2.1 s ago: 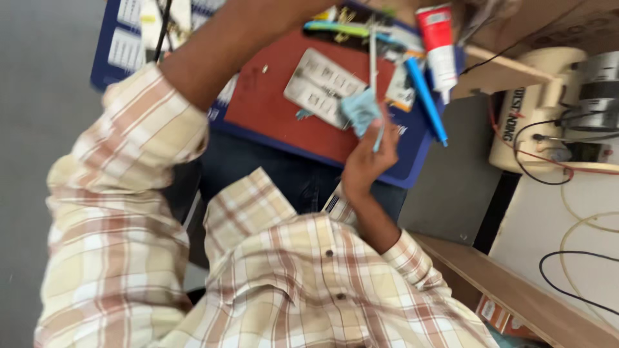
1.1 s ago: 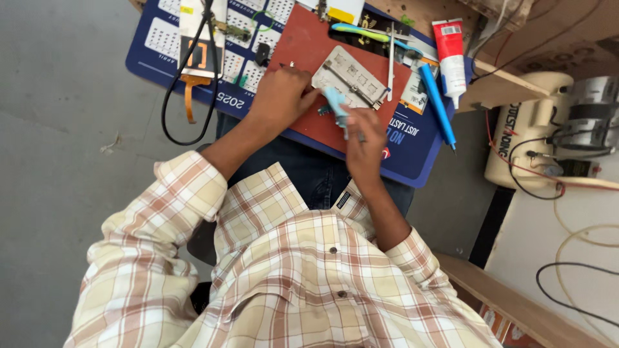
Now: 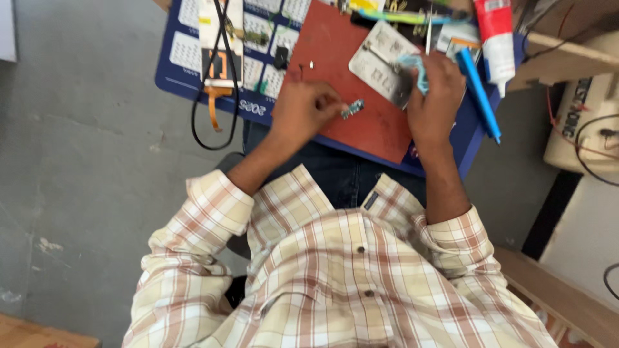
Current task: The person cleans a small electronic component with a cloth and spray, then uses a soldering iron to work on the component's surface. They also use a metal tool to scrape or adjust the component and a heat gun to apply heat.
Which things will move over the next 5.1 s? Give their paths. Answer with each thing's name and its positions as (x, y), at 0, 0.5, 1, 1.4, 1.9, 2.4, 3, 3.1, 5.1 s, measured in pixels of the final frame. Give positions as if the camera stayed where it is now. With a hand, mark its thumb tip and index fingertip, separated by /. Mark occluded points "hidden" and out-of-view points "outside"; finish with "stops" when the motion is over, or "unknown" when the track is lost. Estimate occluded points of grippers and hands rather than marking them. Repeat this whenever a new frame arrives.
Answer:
light blue cloth: (416, 70) (345, 98) (345, 108) (358, 111) (363, 99) (370, 100) (375, 100) (364, 106) (442, 124)
small blue circuit board: (352, 108) hidden hidden hidden hidden hidden hidden hidden (346, 97)
left hand: (345, 109)/(338, 104) (333, 93)/(330, 94) (334, 97)/(332, 91) (333, 85)/(329, 72) (352, 102)/(342, 74) (360, 116)/(349, 75) (362, 113)/(352, 91) (362, 107)/(352, 88) (351, 95)/(344, 71)
right hand: (417, 76)/(422, 59) (339, 131)/(344, 98) (353, 123)/(348, 110) (346, 94)/(356, 100) (358, 80)/(354, 83) (362, 83)/(362, 85) (370, 86)/(369, 83) (378, 89)/(366, 85) outside

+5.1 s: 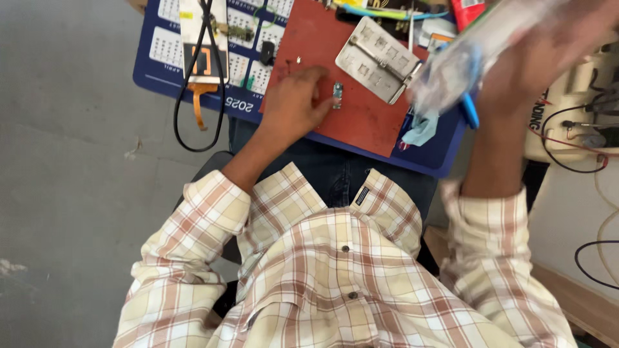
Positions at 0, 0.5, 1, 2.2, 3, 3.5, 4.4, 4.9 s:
small blue circuit board: (338, 95) (338, 95) (338, 95) (338, 95) (338, 95) (326, 102) (330, 109) (337, 106)
clear spray bottle: (469, 58) (363, 158) (365, 150) (367, 157) (358, 155) (371, 168) (366, 164) hidden
left hand: (332, 104)/(324, 81) (315, 93)/(319, 80) (310, 87)/(310, 76) (311, 95)/(304, 97) (315, 94)/(308, 98) (328, 109)/(318, 108) (327, 110)/(316, 107) (331, 111)/(324, 113)
right hand: (509, 8)/outside (345, 160)/(346, 112) (348, 145)/(355, 102) (349, 152)/(365, 107) (338, 143)/(359, 100) (350, 156)/(376, 113) (348, 151)/(369, 113) unknown

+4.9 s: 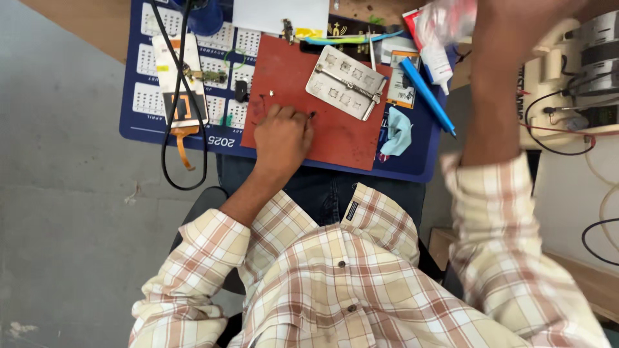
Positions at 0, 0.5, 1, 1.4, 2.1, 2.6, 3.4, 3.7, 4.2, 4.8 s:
light blue cloth: (397, 132) (397, 132) (385, 127) (301, 109) (310, 121) (322, 114) (317, 116) (331, 132) (322, 123) (321, 119)
left hand: (309, 121)/(302, 124) (315, 129)/(309, 127) (289, 110)/(285, 104) (289, 108)/(286, 101) (297, 115)/(295, 104) (307, 129)/(306, 101) (308, 121)/(306, 105) (314, 128)/(314, 123) (308, 120)/(309, 114) (301, 117)/(305, 108)

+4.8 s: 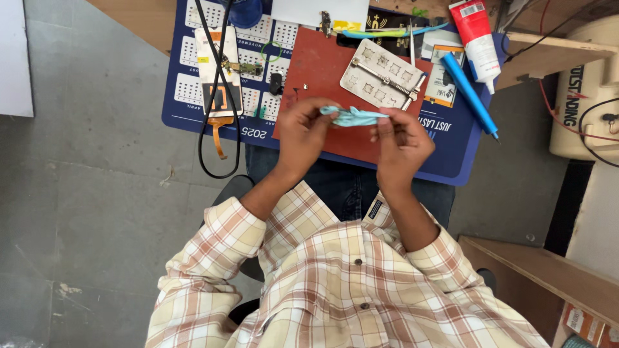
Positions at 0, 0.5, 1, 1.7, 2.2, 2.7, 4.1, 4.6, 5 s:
light blue cloth: (353, 116) (333, 126) (340, 131) (405, 88) (398, 85) stops
small blue circuit board: hidden hidden hidden (326, 108) (332, 118) (337, 127) (343, 134) (337, 134) (337, 134)
left hand: (333, 112)/(338, 103) (326, 123)/(332, 112) (341, 132)/(332, 122) (316, 99)/(327, 95) (339, 123)/(341, 119) (328, 127)/(326, 120) (327, 142)/(329, 139) (326, 143)/(321, 135) (327, 141)/(321, 134)
right hand: (380, 115)/(382, 109) (343, 135)/(345, 127) (338, 133)/(339, 122) (397, 99)/(416, 79) (345, 130)/(342, 120) (379, 114)/(374, 111) (399, 49)/(409, 22) unknown

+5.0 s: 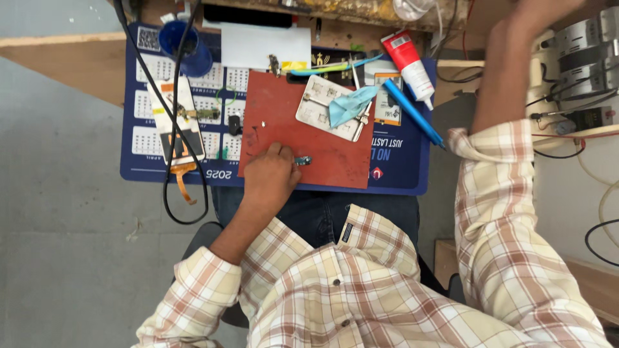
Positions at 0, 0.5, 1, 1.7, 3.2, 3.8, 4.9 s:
small blue circuit board: (302, 160) (300, 160) (301, 162) (303, 172) stops
blue corded soldering iron: hidden (527, 91) (369, 157) (355, 177) stops

